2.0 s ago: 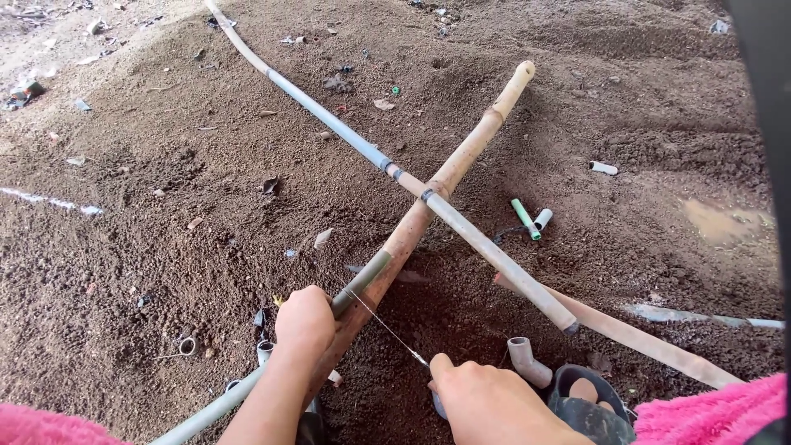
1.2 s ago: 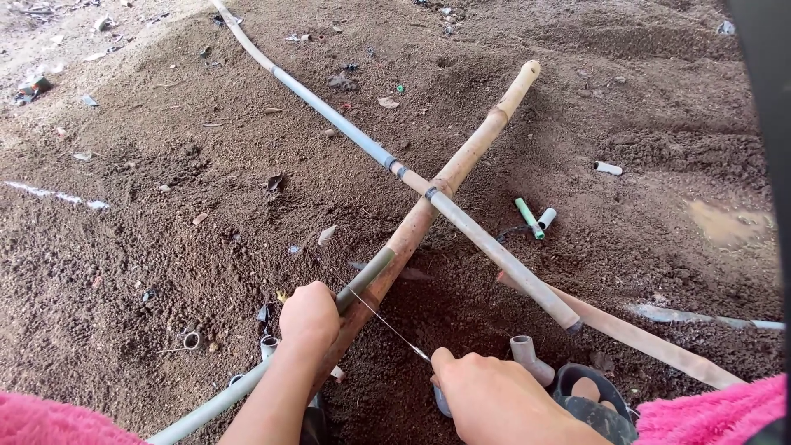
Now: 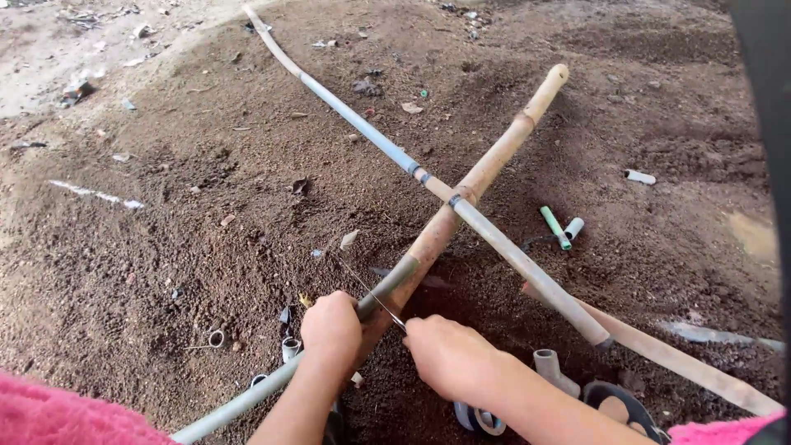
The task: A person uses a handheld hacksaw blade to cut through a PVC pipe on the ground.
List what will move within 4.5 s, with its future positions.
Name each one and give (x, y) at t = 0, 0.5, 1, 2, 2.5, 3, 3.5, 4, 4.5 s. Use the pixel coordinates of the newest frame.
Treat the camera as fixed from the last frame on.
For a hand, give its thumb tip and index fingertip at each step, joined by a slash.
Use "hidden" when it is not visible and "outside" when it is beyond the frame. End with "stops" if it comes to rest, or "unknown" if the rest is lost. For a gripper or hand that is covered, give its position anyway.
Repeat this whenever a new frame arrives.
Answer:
hacksaw blade with black handle: (381, 304) (383, 308) (394, 319) (395, 315) (396, 322) (402, 332) (407, 340) (402, 334) (394, 326)
left hand: (368, 324)/(361, 330) (362, 328)/(357, 330) (358, 327)/(356, 328) (359, 330)/(360, 325) (359, 329)/(362, 329) (361, 341)/(358, 332) (358, 341)/(359, 329) stops
right hand: (412, 347)/(425, 358) (427, 359)/(426, 368) (422, 365)/(438, 378) (430, 366)/(435, 378) (425, 369)/(439, 384) (437, 383)/(448, 388) (440, 397)/(455, 403) (434, 386)/(445, 395) (427, 379)/(439, 389)

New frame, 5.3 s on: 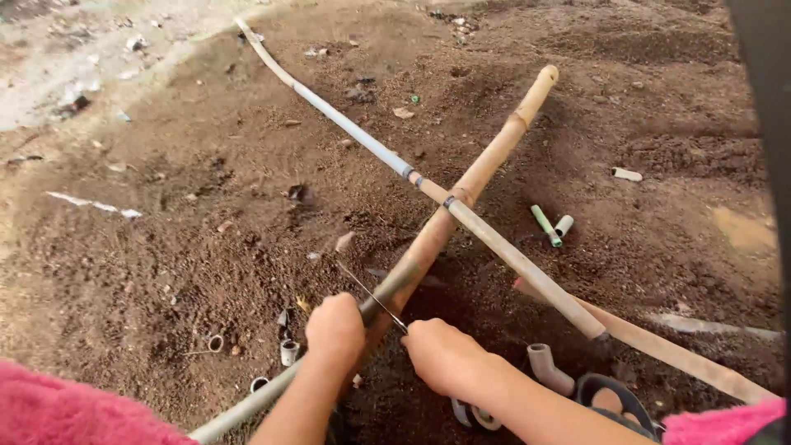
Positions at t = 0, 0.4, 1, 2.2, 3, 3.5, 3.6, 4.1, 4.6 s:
hacksaw blade with black handle: (378, 302) (390, 319) (389, 313) (398, 335) (385, 317) (385, 315) (392, 336) (400, 344) (396, 338)
left hand: (358, 320)/(354, 324) (356, 320)/(351, 324) (353, 325)/(350, 322) (358, 339)/(356, 332) (359, 337)/(356, 335) (357, 335)/(357, 335) (349, 332)/(349, 332) stops
right hand: (409, 350)/(423, 364) (421, 369)/(438, 392) (416, 357)/(431, 380) (422, 381)/(435, 398) (407, 358)/(419, 377) (407, 356)/(418, 374) (420, 383)/(433, 403) (430, 392)/(446, 412) (422, 387)/(437, 408)

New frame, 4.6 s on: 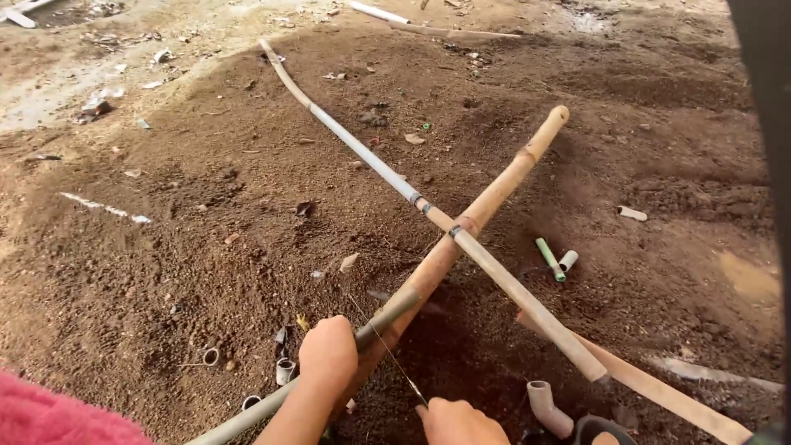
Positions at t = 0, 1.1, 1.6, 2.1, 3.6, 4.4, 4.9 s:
hacksaw blade with black handle: (395, 360) (392, 346) (392, 343) (384, 330) (385, 336) (399, 355) (399, 357)
grey-green PVC pipe: (279, 398) (289, 397) (294, 397) (295, 397) (295, 404) (289, 393) (290, 394)
left hand: (347, 348)/(347, 348) (357, 351)/(351, 350) (360, 352)/(356, 353) (362, 356)/(356, 356) (361, 356)/(355, 358) (351, 348)/(350, 350) (349, 350)/(349, 351)
right hand: (420, 411)/(436, 433) (419, 393)/(429, 410) (418, 393)/(432, 410) (408, 371)/(421, 394) (410, 378)/(425, 397) (425, 413)/(449, 438) (424, 409)/(446, 437)

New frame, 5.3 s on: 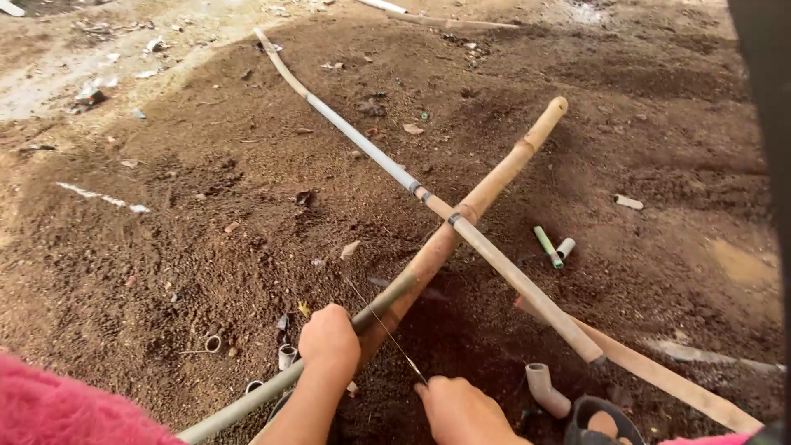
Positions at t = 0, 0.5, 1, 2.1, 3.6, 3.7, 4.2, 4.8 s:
hacksaw blade with black handle: (394, 341) (396, 353) (393, 344) (405, 356) (376, 309) (387, 326) (384, 322) (398, 337)
left hand: (346, 335)/(345, 337) (344, 337)/(340, 337) (351, 341)/(341, 337) (369, 368)/(334, 337) (350, 348)/(337, 329) (349, 348)/(338, 329) (342, 334)/(332, 322) (345, 344)/(333, 326)
right hand: (422, 393)/(438, 415) (422, 404)/(442, 429) (416, 392)/(443, 422) (451, 420)/(459, 397) (451, 407)/(440, 384) (451, 404)/(438, 382) (439, 385)/(436, 378) (459, 430)/(452, 396)

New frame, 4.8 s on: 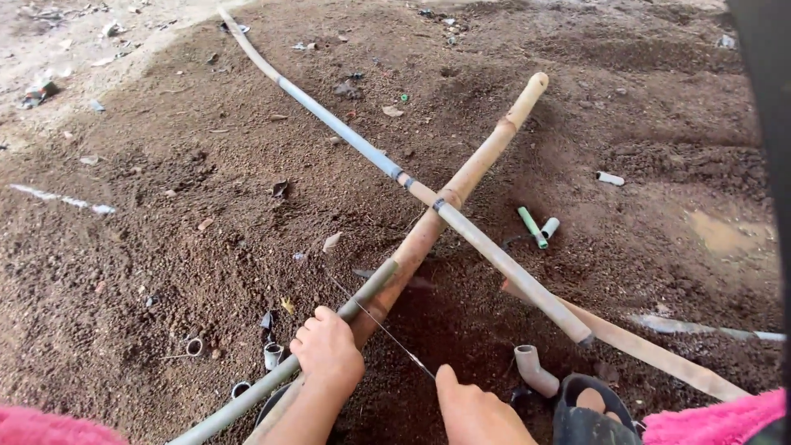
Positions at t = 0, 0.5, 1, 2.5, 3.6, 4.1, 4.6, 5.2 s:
hacksaw blade with black handle: (392, 336) (392, 343) (386, 337) (377, 329) (364, 309) (405, 346) stops
grey-green PVC pipe: (281, 372) (280, 373) (281, 377) (281, 373) (282, 375) (280, 372) (281, 374) (253, 393)
left hand: (338, 343)/(324, 326) (336, 341)/(322, 328) (340, 344)/(326, 330) (340, 337)/(324, 325) (341, 338)/(329, 328) (339, 337)/(325, 325) (342, 347)/(326, 326) (356, 369)/(326, 333)
right hand: (457, 429)/(449, 395) (452, 424)/(448, 407) (449, 424)/(441, 387) (434, 400)/(427, 386) (410, 375)/(406, 371) (452, 404)/(465, 419) (443, 390)/(458, 426) (463, 413)/(473, 431)

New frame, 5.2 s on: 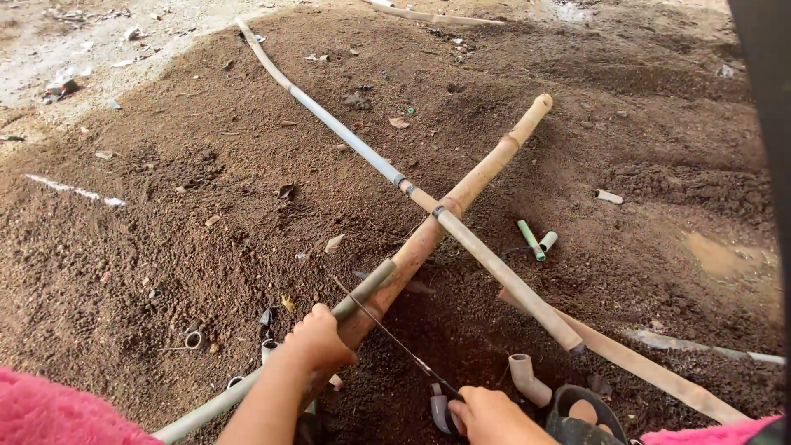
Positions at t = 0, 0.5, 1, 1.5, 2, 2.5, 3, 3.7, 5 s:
hacksaw blade with black handle: (402, 346) (409, 344) (451, 264) (428, 325) (403, 312) (388, 327) (397, 338) (371, 296) (371, 309)
grey-green PVC pipe: (252, 381) (244, 391) (261, 375) (259, 380) (268, 370) (269, 365) (273, 362) (282, 362) (274, 360)
left hand: (354, 363)/(326, 327) (341, 334)/(334, 338) (338, 324)/(338, 332) (345, 329)/(345, 331) (346, 365)/(328, 326) (350, 363)/(329, 329) (347, 359)/(336, 335) (346, 355)/(347, 338) (335, 348)/(335, 335)
right hand: (456, 409)/(466, 428) (451, 402)/(463, 436) (472, 318)/(472, 322) (477, 407)/(468, 392) (443, 380)/(452, 374) (447, 405)/(442, 378) (439, 400)/(454, 404) (404, 340)/(409, 345) (404, 358)/(416, 360)

